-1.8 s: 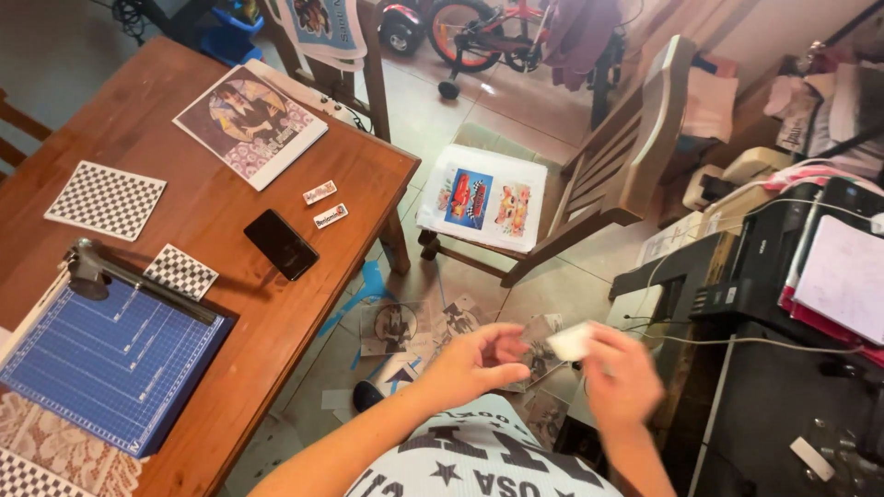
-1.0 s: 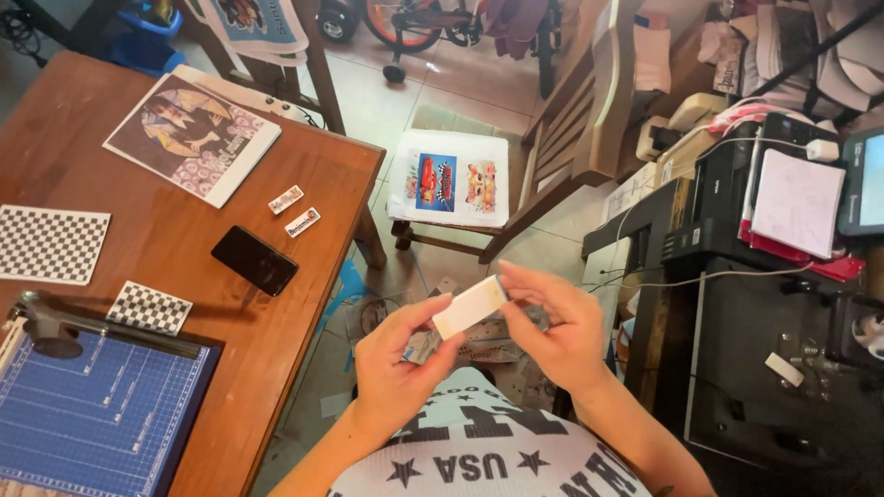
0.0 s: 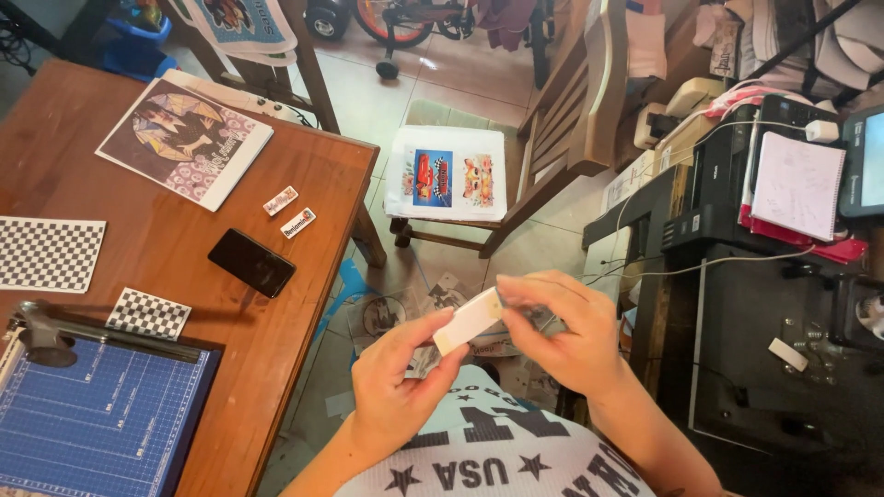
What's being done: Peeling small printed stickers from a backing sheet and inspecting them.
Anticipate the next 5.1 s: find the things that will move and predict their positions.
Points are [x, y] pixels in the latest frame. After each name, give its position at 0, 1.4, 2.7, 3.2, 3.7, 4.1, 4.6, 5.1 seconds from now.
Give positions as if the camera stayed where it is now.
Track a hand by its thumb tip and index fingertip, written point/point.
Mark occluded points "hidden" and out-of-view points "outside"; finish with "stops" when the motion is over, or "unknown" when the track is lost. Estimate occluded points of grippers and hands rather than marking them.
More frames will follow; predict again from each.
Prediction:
Victorio name tag with blue car print: [470, 320] [468, 318] [481, 334] [474, 331] [471, 328] [474, 328] [441, 337] [409, 337]
Victorio transfer paper strip: [470, 320] [468, 318] [481, 334] [474, 331] [474, 327] stops
left hand: [460, 346]/[447, 316] [458, 348]/[446, 320] [466, 358]/[461, 332] [462, 358]/[457, 332] [458, 354]/[448, 328] [462, 350]/[448, 316] [459, 349]/[454, 312] [441, 355]/[430, 319]
right hand: [505, 305]/[502, 293] [503, 298]/[503, 300] [511, 310]/[501, 283] [503, 308]/[500, 297] [510, 307]/[498, 301] [510, 305]/[494, 308] [489, 311]/[481, 318] [501, 305]/[494, 309]

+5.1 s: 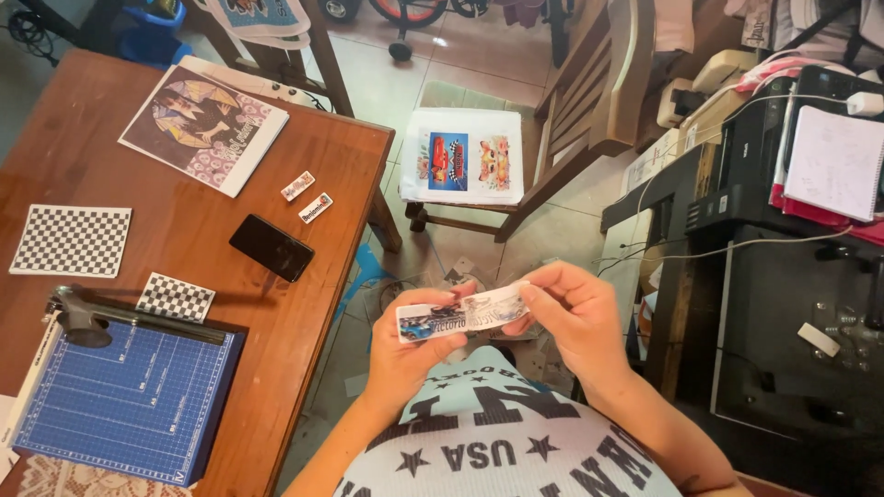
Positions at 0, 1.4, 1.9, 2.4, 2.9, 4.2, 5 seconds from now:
Victorio name tag with blue car print: [431, 320] [426, 319] [420, 318] [388, 306] [385, 276] [450, 316] [439, 345]
Victorio transfer paper strip: [496, 306] [500, 299] [496, 304] [487, 308] [518, 295] hidden hidden
left hand: [463, 339]/[451, 303] [460, 332]/[438, 297] [455, 330]/[429, 295] [421, 313]/[390, 279] [371, 286]/[390, 262] [458, 338]/[439, 299] [410, 348]/[408, 343]
right hand: [524, 288]/[516, 293] [532, 289]/[526, 286] [528, 299]/[524, 298] [528, 303]/[523, 301] [541, 285]/[527, 288] [473, 312]/[482, 333] [424, 341]/[422, 339]

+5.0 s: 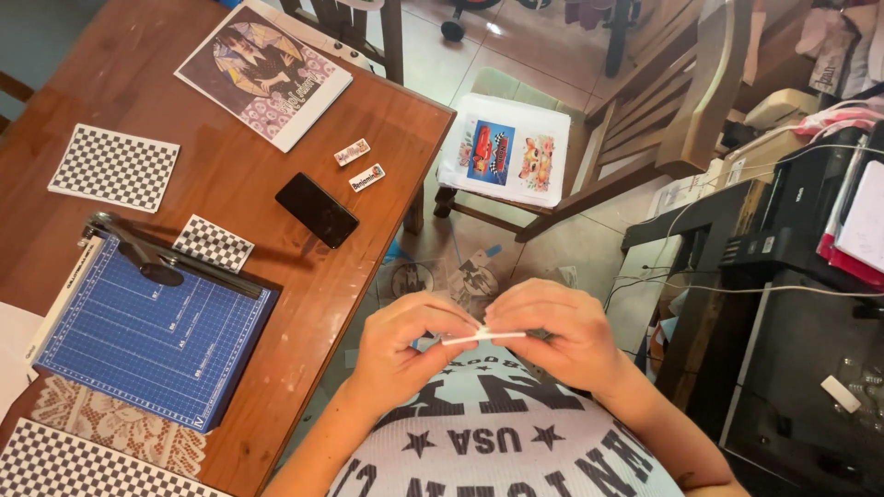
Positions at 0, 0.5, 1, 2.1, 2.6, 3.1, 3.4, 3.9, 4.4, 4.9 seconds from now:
Victorio name tag with blue car print: [483, 337] [485, 353] [452, 293] [401, 157] stops
pink Chloe name tag: [840, 393] [840, 393] [840, 393] [840, 393] [840, 393] [823, 396] [815, 397] [702, 315] [639, 330] [585, 341]
Chloe transfer paper strip: hidden hidden hidden hidden hidden hidden hidden [696, 315] [628, 329] [576, 338]
left hand: [477, 338]/[477, 332] [477, 352]/[472, 349] [438, 304]/[437, 297] [355, 359]/[358, 351] [489, 275]/[500, 301] [482, 360]/[482, 351] [545, 362]/[536, 360] [583, 345]/[578, 340] [602, 333]/[601, 330] [582, 362]/[578, 312]
right hand: [491, 333]/[491, 331] [494, 351]/[490, 344] [462, 293]/[456, 286] [500, 238]/[501, 239] [776, 383]/[790, 387] [840, 372]/[836, 382] [801, 392]/[817, 392] [712, 327]/[711, 317] [660, 313]/[646, 311] [610, 344]/[606, 340]

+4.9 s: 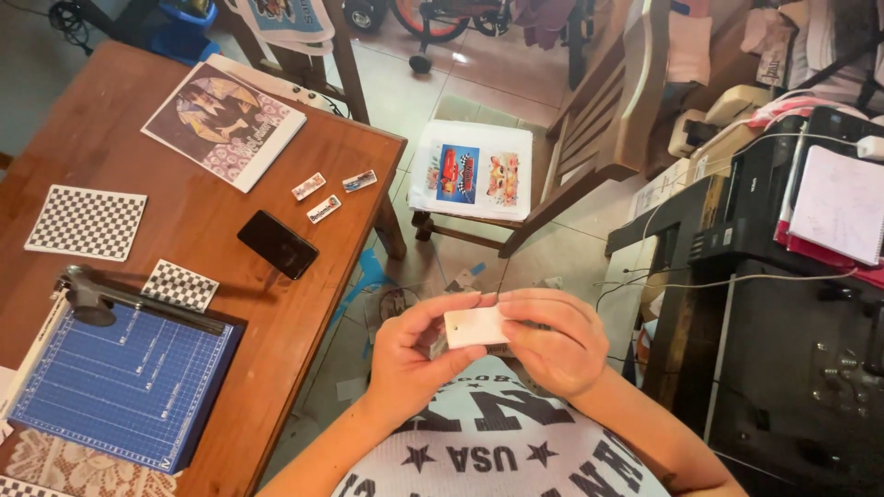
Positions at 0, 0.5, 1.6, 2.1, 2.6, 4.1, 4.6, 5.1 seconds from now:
pink Chloe name tag: [478, 327] [438, 324] [460, 284] [402, 332] [403, 345] [408, 343] [413, 338] [364, 340]
Chloe transfer paper strip: [478, 327] [440, 323] [466, 278] [407, 330] [404, 345] [411, 340] [431, 327] [430, 321]
left hand: [484, 349]/[478, 302] [441, 347]/[435, 309] [449, 316]/[437, 280] [396, 363]/[403, 326] [406, 367]/[400, 337] [407, 369]/[390, 336] [414, 347]/[401, 316] [377, 353]/[373, 313]
right hand: [510, 330]/[506, 326] [467, 310]/[459, 280] [486, 244]/[475, 231] [437, 315]/[441, 315] [429, 332]/[439, 329] [454, 305]/[442, 312] [449, 317]/[442, 320] [468, 307]/[458, 312]

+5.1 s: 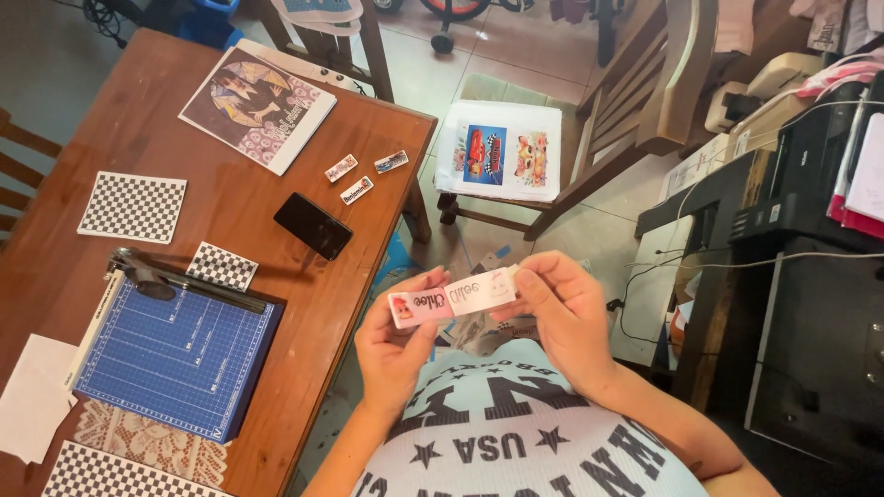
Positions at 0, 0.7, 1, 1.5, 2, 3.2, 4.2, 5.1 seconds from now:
pink Chloe name tag: [421, 306] [418, 310] [438, 312] [467, 336] [441, 302] [433, 309] [362, 199] [354, 202]
Chloe transfer paper strip: [483, 290] [492, 284] [491, 288] [475, 280] [516, 280] hidden hidden hidden
left hand: [435, 320]/[428, 281] [433, 328]/[406, 290] [451, 332]/[431, 294] [468, 343]/[462, 276] [443, 308]/[432, 272] [436, 318]/[438, 285] [298, 384]/[297, 371] [305, 361]/[305, 350]
right hand: [522, 275]/[511, 281] [536, 262]/[526, 265] [508, 263]/[502, 270] [488, 261]/[483, 268] [533, 269]/[536, 264] [520, 281]/[517, 277] [363, 191]/[374, 202] [392, 166]/[398, 154]

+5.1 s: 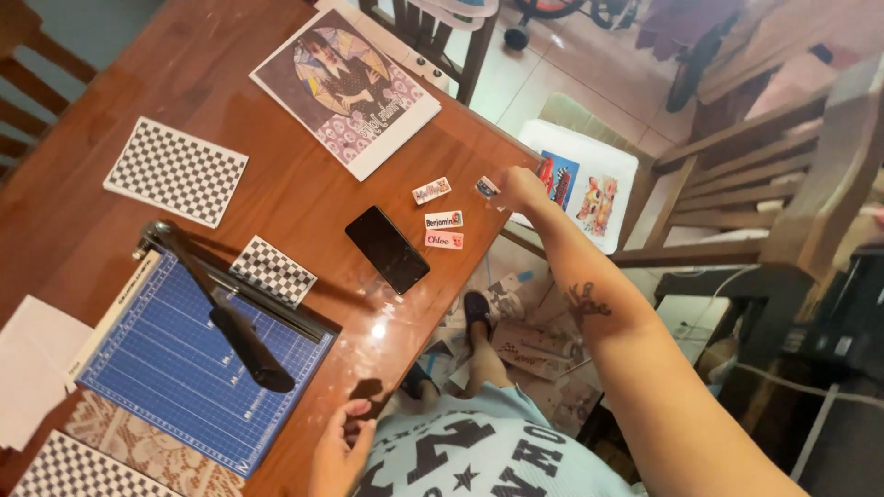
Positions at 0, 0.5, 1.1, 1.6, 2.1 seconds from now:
Victorio name tag with blue car print: [489, 189] [440, 248] [437, 229] [430, 200] [407, 297]
pink Chloe name tag: [443, 240] [443, 240] [436, 221] [431, 194] [405, 295]
white Benjamin name tag: [443, 220] [443, 220] [435, 217] [430, 193] [407, 291]
white name tag with reddish print: [431, 191] [431, 191] [431, 191] [426, 186] [406, 287]
left hand: [372, 424]/[368, 406] [412, 381]/[405, 367] [419, 378]/[409, 366] [416, 382]/[407, 368] [420, 300]/[403, 280]
right hand: [489, 209]/[499, 197] [449, 253]/[456, 236] [448, 236]/[446, 210] [440, 211]/[440, 188] [414, 326]/[407, 303]

